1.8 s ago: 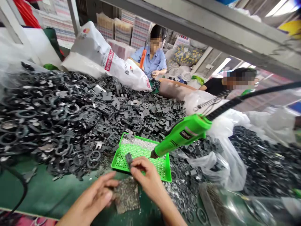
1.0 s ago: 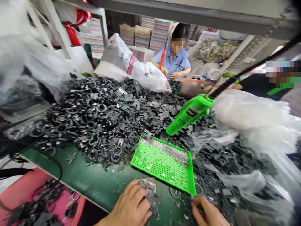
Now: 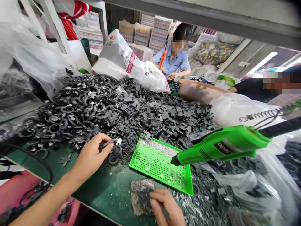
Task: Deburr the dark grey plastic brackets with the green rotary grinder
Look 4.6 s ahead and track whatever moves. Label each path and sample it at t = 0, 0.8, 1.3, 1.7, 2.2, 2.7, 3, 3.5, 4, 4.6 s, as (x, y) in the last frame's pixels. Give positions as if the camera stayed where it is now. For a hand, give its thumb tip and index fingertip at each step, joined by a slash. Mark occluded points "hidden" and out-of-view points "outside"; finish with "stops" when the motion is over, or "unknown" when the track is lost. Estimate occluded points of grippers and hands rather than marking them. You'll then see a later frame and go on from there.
dark grey plastic bracket: (145, 197) (142, 190) (141, 193) (133, 180) (124, 166) (122, 161) (122, 158) (132, 170) (134, 174) (136, 176)
left hand: (113, 145)/(113, 144) (140, 196)/(129, 203) (117, 170)/(119, 174) (116, 171)/(120, 173) (122, 174)/(122, 165) (123, 170)/(118, 167) (122, 167)/(114, 166) (121, 173)/(114, 172) (125, 168)/(119, 169) (126, 166)/(121, 169)
right hand: (150, 201)/(145, 201) (142, 197)/(143, 189) (144, 195)/(143, 201) unknown

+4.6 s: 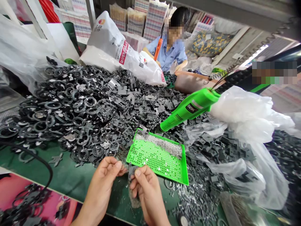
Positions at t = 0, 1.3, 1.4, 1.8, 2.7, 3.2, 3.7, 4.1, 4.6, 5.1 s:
dark grey plastic bracket: (133, 171) (143, 189) (143, 188) (143, 189) (144, 187) (144, 187) (144, 187) hidden hidden hidden
dark ring piece with metal clip: hidden hidden hidden hidden hidden (127, 165) (131, 208) (135, 190) stops
left hand: (122, 162)/(118, 165) (135, 193)/(140, 178) (135, 193)/(140, 178) (136, 194)/(142, 182) (103, 147)/(114, 141) (128, 170)/(125, 169) (144, 213)/(138, 207) (137, 192)/(141, 178) stops
right hand: (136, 169)/(135, 177) (152, 189)/(150, 198) (153, 190)/(150, 199) (149, 189)/(151, 199) (152, 182)/(153, 187) (134, 180)/(131, 173) (146, 213)/(143, 206) (148, 192)/(143, 184) (146, 193)/(141, 187) (147, 193)/(142, 190)

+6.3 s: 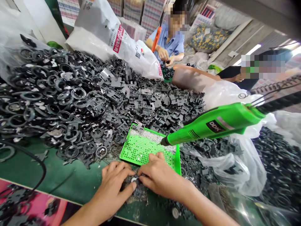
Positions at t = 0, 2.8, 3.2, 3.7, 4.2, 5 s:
green rotary power tool: (212, 125) (212, 125) (212, 125) (194, 138) (203, 159) (199, 163)
dark grey flat cover plate: hidden (171, 172) (130, 187) (138, 195) (136, 190) (136, 187)
left hand: (134, 183)/(135, 179) (139, 196)/(143, 182) (134, 191)/(134, 176) (128, 197)/(141, 198) (132, 197)/(138, 183) (133, 194)/(135, 178)
right hand: (141, 178)/(144, 181) (180, 179)/(180, 175) (189, 167)/(196, 155) (190, 150)/(184, 132) (212, 176)/(187, 145) (201, 173)/(182, 146)

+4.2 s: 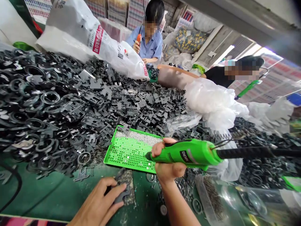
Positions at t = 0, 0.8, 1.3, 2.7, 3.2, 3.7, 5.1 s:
green rotary power tool: (184, 153) (180, 157) hidden (173, 153) outside (220, 188) (155, 196)
right hand: (184, 168)/(166, 141) (176, 167)/(161, 143) unknown

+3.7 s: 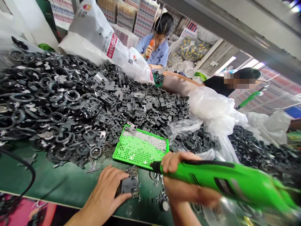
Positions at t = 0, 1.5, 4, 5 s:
dark grey flat cover plate: (129, 185) (123, 186) hidden hidden
dark grey plastic bracket: (132, 129) (132, 129) (132, 129) (133, 183)
left hand: (127, 193)/(127, 178) (130, 195)/(126, 180) (94, 178)/(103, 166) (130, 173)/(131, 171)
right hand: (214, 195)/(178, 157) (158, 207)/(133, 172) (191, 153)/(169, 138) (155, 187)/(154, 185)

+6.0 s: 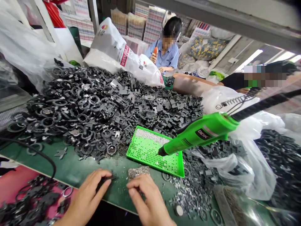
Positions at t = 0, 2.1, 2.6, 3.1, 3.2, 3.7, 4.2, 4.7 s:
dark grey plastic bracket: (140, 181) (140, 181) (140, 181) (144, 184) (147, 183) (144, 181) stops
dark ring piece with metal clip: (108, 180) (119, 189) (119, 193) (133, 186) (135, 186) (135, 181) stops
left hand: (109, 181)/(110, 177) (120, 190)/(125, 174) (126, 198)/(129, 183) (131, 201)/(135, 181) (134, 195)/(138, 176) (134, 186)/(138, 168) (136, 187)/(141, 173) (135, 186)/(140, 171)

